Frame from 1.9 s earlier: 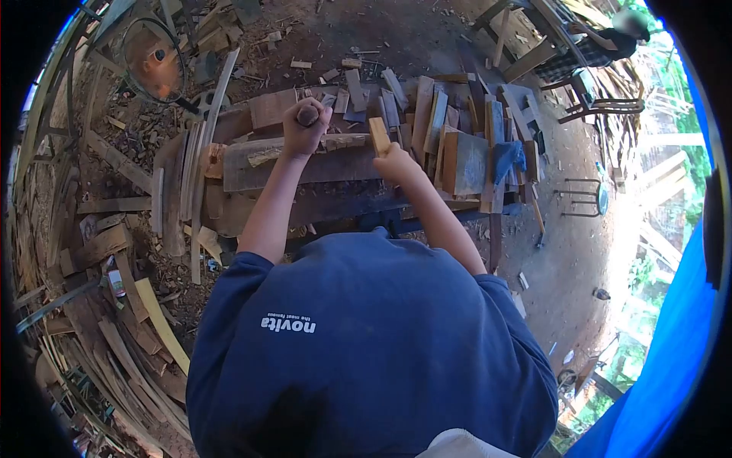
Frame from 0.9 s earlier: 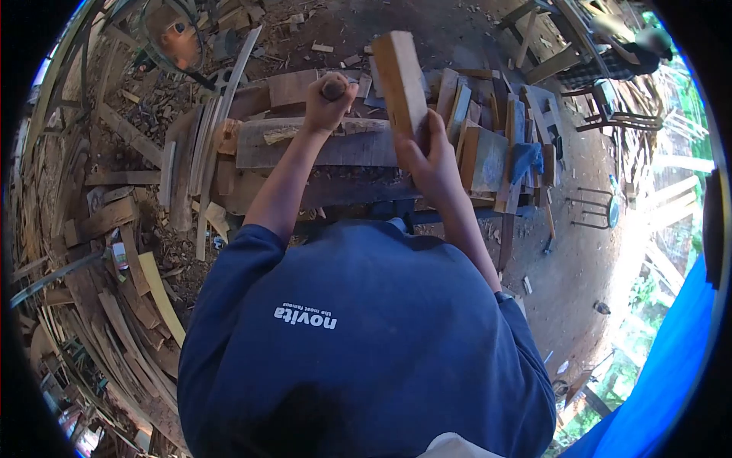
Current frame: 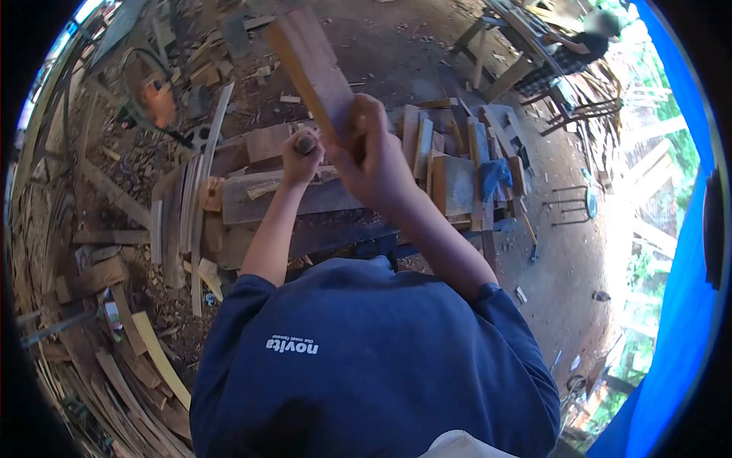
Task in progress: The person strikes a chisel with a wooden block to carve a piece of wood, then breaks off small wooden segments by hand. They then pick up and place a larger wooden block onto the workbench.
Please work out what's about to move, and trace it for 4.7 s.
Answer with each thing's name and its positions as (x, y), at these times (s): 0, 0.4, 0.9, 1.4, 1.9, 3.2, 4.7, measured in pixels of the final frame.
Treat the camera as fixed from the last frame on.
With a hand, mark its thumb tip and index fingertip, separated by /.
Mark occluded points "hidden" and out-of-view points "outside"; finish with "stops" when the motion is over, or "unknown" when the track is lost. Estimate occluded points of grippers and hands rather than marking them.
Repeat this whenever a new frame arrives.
rectangular wooden mallet block: (313, 76) (309, 131) (295, 91) (302, 128) (317, 82) (346, 116) (687, 297)
right hand: (331, 146)/(353, 102) (335, 173)/(344, 137) (323, 138)/(340, 113) (322, 164)/(337, 140) (315, 119)/(340, 94) (349, 165)/(367, 147) (536, 218)/(561, 236)

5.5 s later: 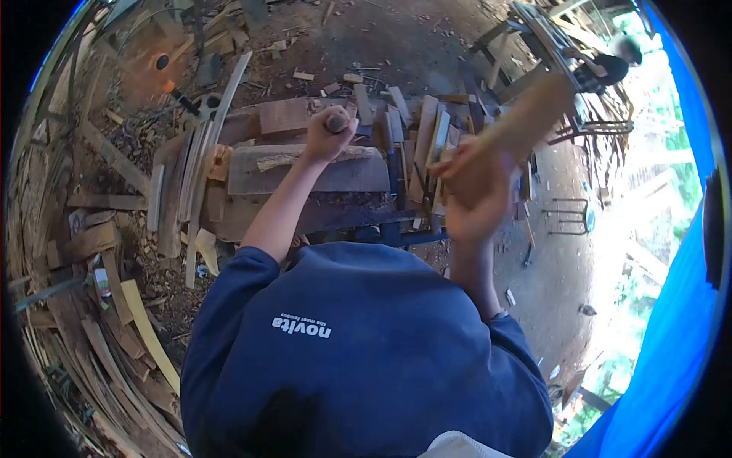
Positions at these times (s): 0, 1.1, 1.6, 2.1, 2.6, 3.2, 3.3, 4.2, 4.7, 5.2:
wooden-handled chisel: (336, 123) (337, 121) (335, 121) (324, 126) (327, 125) (338, 115) (333, 118) (319, 141) (297, 171) (327, 153)
rectangular wooden mallet block: (511, 134) (380, 66) (334, 88) (317, 100) (321, 100) (342, 102) (346, 103) (396, 92) (409, 203) (406, 205)
left hand: (353, 119)/(347, 127) (354, 120)/(347, 124) (356, 122)/(352, 118) (347, 117)/(344, 118) (350, 119)/(345, 118) (356, 120)/(350, 113) (357, 118)/(351, 112) (335, 134)/(329, 143) (309, 169)/(305, 168) (337, 156)/(333, 151)
right hand: (490, 169)/(475, 148) (365, 85)/(386, 72) (351, 117)/(371, 106) (336, 132)/(355, 114) (338, 132)/(357, 117) (355, 95)/(368, 82) (346, 114)/(359, 106) (393, 123)/(408, 124) (408, 223)/(417, 226) (405, 226)/(416, 227)

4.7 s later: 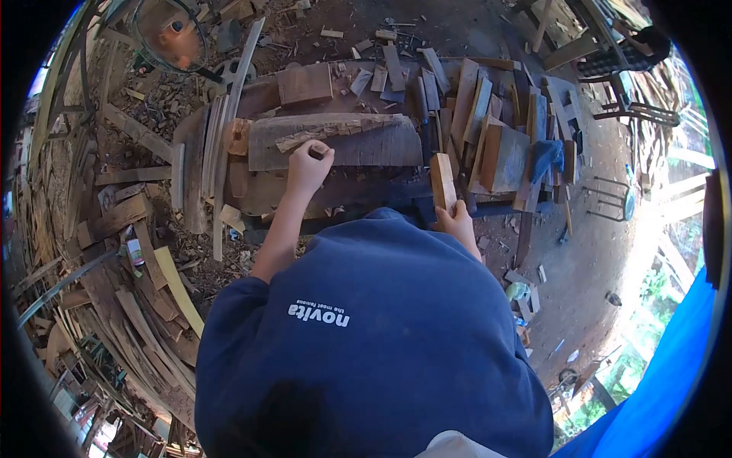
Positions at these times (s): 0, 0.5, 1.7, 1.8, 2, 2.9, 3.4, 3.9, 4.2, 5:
wooden-handled chisel: (316, 152) (351, 129) (338, 129) (340, 133) (342, 141) (311, 137) (296, 173) (342, 135) (309, 129) (298, 157)
notched wooden strip: (337, 127) (337, 127) (350, 129) (347, 126) (345, 129) (342, 144) (346, 133) (349, 138) (343, 144) (343, 144)
left hand: (329, 149)/(325, 149) (362, 131)/(357, 126) (345, 136)/(339, 130) (346, 136)/(341, 132) (341, 139)/(340, 137) (333, 123)/(327, 129) (348, 147)/(346, 127) (345, 145)/(344, 133) (331, 127)/(318, 127) (315, 132)/(316, 142)
right hand: (439, 207)/(450, 210) (436, 210)/(448, 210) (437, 218)/(450, 220) (437, 218)/(450, 219) (435, 219)/(449, 220) (436, 217)/(449, 219) (438, 222)/(450, 224) (434, 219)/(447, 222) stops

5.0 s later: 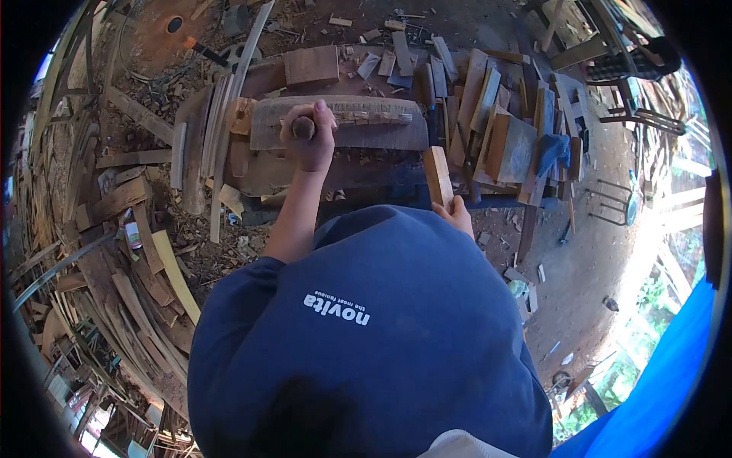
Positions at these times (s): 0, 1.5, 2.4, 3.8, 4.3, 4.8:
wooden-handled chisel: (302, 128) (319, 113) (342, 113) (359, 102) (357, 102) (353, 98)
rectangular wooden mallet block: (438, 177) (446, 137) (401, 68) (398, 38) (449, 28) (440, 38)
left hand: (321, 103)/(321, 114) (344, 100)/(339, 108) (367, 101)/(359, 107) (376, 110)/(372, 109) stops
right hand: (435, 204)/(448, 206) (444, 170)/(460, 178) (393, 139)/(421, 117) (379, 104)/(422, 80) (382, 93)/(426, 72) (371, 110)/(402, 96)

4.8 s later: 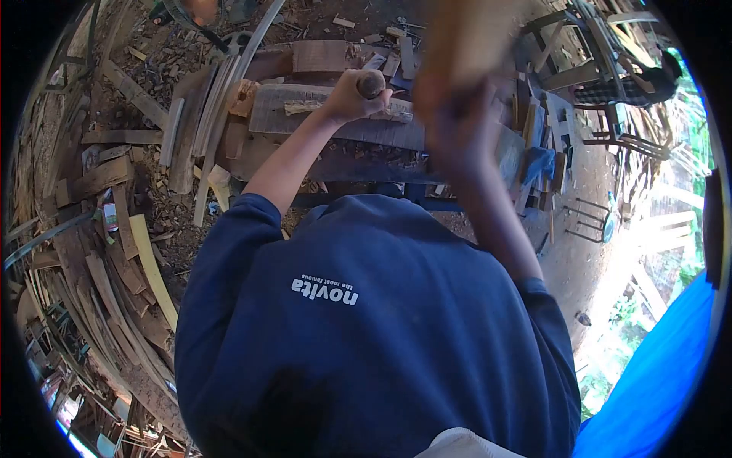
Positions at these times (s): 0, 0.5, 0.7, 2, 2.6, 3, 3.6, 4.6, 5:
wooden-handled chisel: (369, 86) (368, 90) (368, 92) (345, 128) (359, 136) (367, 147) (357, 129) (264, 164) (318, 117)
rectangular wooden mallet block: (471, 40) (372, 76) (410, 42) (438, 120) stops
notched wooden strip: (319, 108) (319, 108) (319, 108) (390, 121) (414, 130) (428, 138) (394, 135) (361, 112) (365, 123)
left hand: (390, 97)/(381, 98) (395, 97)/(387, 96) (388, 99)/(378, 101) (363, 143)/(351, 140) (383, 149)/(374, 143) (389, 163)/(380, 156) (375, 145)/(367, 142) (318, 136)/(311, 116) (329, 130)/(317, 113)
right hand: (410, 87)/(433, 82) (392, 110)/(416, 98) (407, 84)/(432, 74) (406, 141)/(417, 143) (439, 134)/(434, 141) (438, 138)/(429, 146) (428, 159)/(424, 162) (415, 107)/(411, 88) (404, 111)/(408, 115)

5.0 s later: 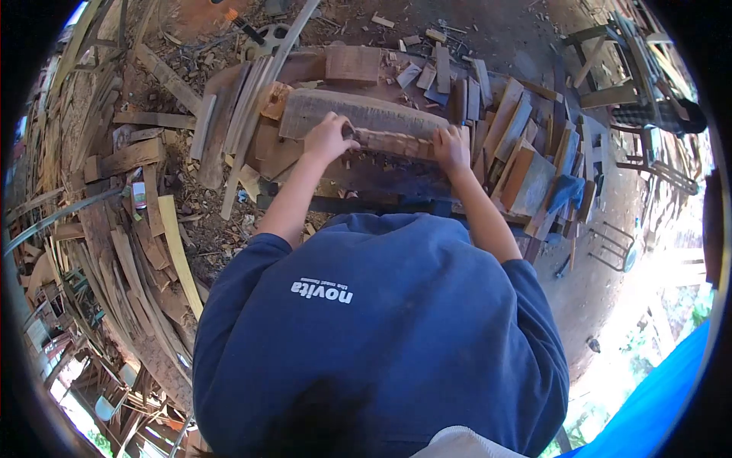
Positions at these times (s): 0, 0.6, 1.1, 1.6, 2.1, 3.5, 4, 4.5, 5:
wooden-handled chisel: (347, 132) (346, 101) (341, 91) (362, 87) hidden hidden hidden hidden hidden
notched wooden strip: (393, 143) (401, 136) (418, 159) (415, 153) (417, 154) (417, 167) (410, 181) (380, 205) (369, 213)
left hand: (358, 146)/(347, 128) (360, 113)/(351, 96) (385, 105)/(391, 85) (410, 94)/(404, 95) (423, 101)/(409, 108) (415, 119)/(406, 124) (381, 181)/(381, 160) (377, 212)/(368, 196) (369, 221)/(363, 209)
right hand: (434, 131)/(439, 135) (454, 151)/(455, 165) (455, 186)/(445, 201) (455, 181)/(445, 193) (451, 174)/(444, 183) (433, 213)/(436, 204) (445, 201)/(448, 185) (422, 223)/(430, 209) (418, 224)/(425, 212)

